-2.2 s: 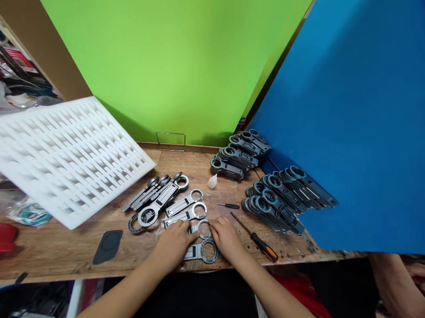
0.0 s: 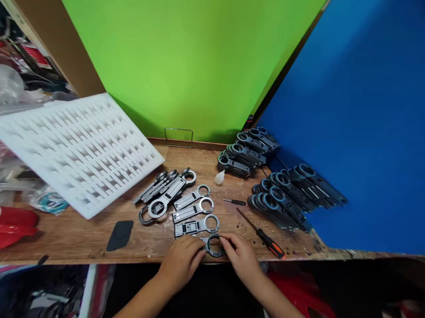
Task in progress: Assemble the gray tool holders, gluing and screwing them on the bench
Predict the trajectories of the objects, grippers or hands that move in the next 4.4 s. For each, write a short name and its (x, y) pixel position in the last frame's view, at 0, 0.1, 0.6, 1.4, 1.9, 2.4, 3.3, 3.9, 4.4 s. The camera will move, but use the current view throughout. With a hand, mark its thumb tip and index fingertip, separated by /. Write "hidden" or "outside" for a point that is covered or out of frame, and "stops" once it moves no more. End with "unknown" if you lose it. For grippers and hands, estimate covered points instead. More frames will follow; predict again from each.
gray ring-ended holder: (202, 245) (201, 243) (201, 245) (190, 243) (199, 246) (196, 230) (191, 200) (189, 195) (200, 205)
left hand: (202, 249)/(206, 245) (201, 251)/(205, 246) (200, 251)/(211, 246) (209, 258)/(218, 244) (190, 254)/(201, 236) (194, 237)/(198, 224) (193, 208)/(197, 194) (192, 198)/(195, 184) (213, 208)/(207, 189)
right hand: (222, 237)/(216, 237) (223, 236)/(218, 237) (223, 241)/(216, 234) (225, 252)/(217, 237) (230, 231)/(227, 221) (231, 231)/(228, 221) (230, 232)/(226, 222) (230, 232)/(225, 224) (197, 224)/(211, 203)

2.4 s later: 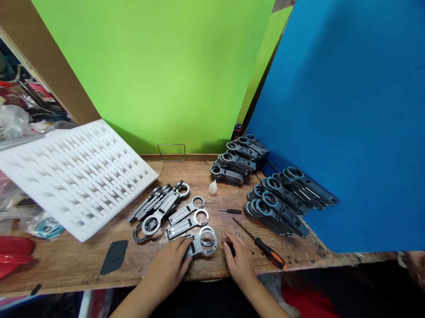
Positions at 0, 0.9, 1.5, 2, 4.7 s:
gray ring-ended holder: (194, 245) (189, 213) (188, 208) (199, 217) (230, 167)
left hand: (188, 253)/(192, 238) (187, 222)/(191, 207) (186, 212)/(189, 197) (206, 221)/(200, 201) (167, 248)/(170, 237)
right hand: (226, 243)/(223, 233) (226, 244)/(221, 234) (226, 245)/(220, 236) (189, 239)/(205, 215) (230, 174)/(228, 163)

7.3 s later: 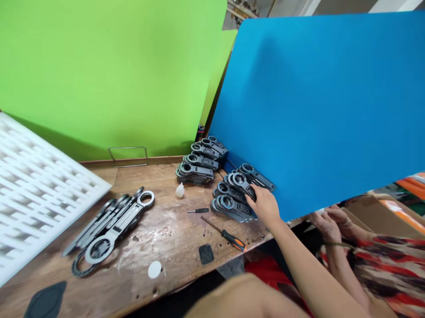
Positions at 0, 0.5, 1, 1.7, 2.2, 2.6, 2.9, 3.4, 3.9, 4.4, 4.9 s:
gray holder with black back: (115, 234) (115, 234) (115, 234) (131, 233) (146, 258) (141, 259) (143, 262) (147, 267) (111, 268) (112, 254) (118, 252)
orange and black screwdriver: (224, 234) (224, 234) (224, 234) (224, 234) (224, 234) (224, 234) (224, 234) (224, 234) (220, 239) (172, 282) (170, 280)
right hand: (248, 194)/(250, 186) (247, 190)/(249, 184) (246, 190)/(247, 183) (163, 244)/(161, 243) (155, 250)/(150, 253) (151, 277)/(144, 257) (151, 272)/(147, 267) (161, 268)/(159, 273) (223, 244)/(223, 241) (179, 292)/(169, 279) (177, 291)/(167, 277)

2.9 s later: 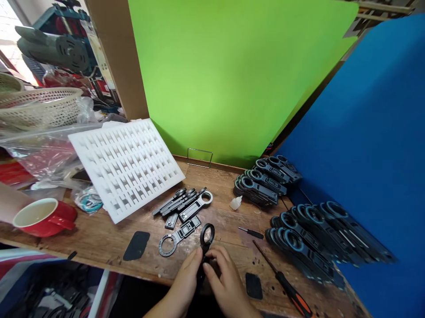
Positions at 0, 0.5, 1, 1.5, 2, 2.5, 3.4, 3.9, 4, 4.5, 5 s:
gray holder with black back: (204, 253) (207, 259) (182, 243) (183, 231) (185, 232) (186, 231) (178, 230) (210, 258) (208, 260) (204, 262) (152, 262)
orange and black screwdriver: (282, 278) (282, 278) (276, 279) (224, 290) (222, 286) (222, 293) (256, 266) (270, 245) stops
left hand: (202, 244)/(209, 247) (214, 277)/(218, 259) (183, 231)/(190, 233) (184, 227)/(181, 221) (189, 230)/(185, 223) (186, 235)/(182, 225) (183, 228)/(184, 227) (209, 250)/(212, 253) (206, 247)/(209, 253) (208, 282)/(211, 256) (146, 269)/(153, 252)
right hand: (207, 266)/(204, 260) (217, 268)/(214, 272) (281, 288)/(280, 284) (231, 305)/(222, 284) (230, 303)/(220, 280) (227, 299)/(215, 282) (264, 275)/(257, 260) (210, 269)/(208, 251) (212, 270)/(209, 263) (212, 266)/(210, 271) (193, 238)/(185, 231)

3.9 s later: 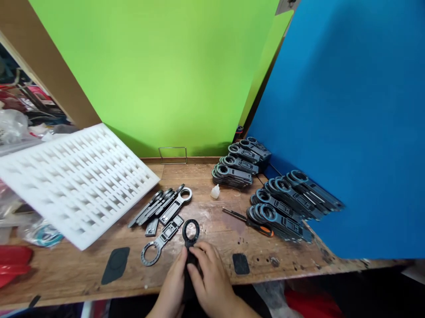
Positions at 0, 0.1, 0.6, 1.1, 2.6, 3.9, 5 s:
gray holder with black back: (190, 255) (188, 258) (183, 261) (130, 279) (160, 256) (151, 237) (158, 229)
gray holder with exposed mechanism: (163, 239) (163, 239) (163, 239) (167, 240) (131, 266) stops
orange and black screwdriver: (251, 223) (251, 223) (251, 223) (251, 223) (250, 224) (203, 294) (191, 293)
left hand: (188, 247)/(195, 248) (185, 246)/(191, 249) (187, 281)/(192, 252) (122, 289)/(130, 267) (158, 244)/(169, 240) (155, 241)/(151, 230) (160, 238)/(155, 228)
right hand: (191, 265)/(187, 249) (193, 266)/(190, 260) (192, 262)/(191, 268) (176, 239)/(166, 234) (247, 233)/(245, 229) (210, 287)/(205, 304) (193, 296)/(207, 316)

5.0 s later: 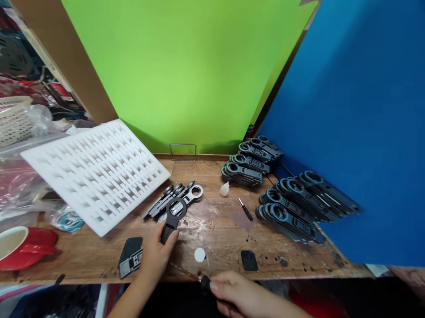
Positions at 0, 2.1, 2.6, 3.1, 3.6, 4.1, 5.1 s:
gray holder with black back: (171, 222) (203, 250) (204, 256) (204, 254) (201, 243) (198, 243) (189, 208)
orange and black screwdriver: (205, 283) (259, 240) stops
right hand: (208, 285)/(221, 305) (199, 265)/(200, 260) (201, 267)/(203, 268) (207, 255)/(210, 261) (205, 255)/(208, 267) (214, 249)/(219, 270) (230, 240)/(231, 255)

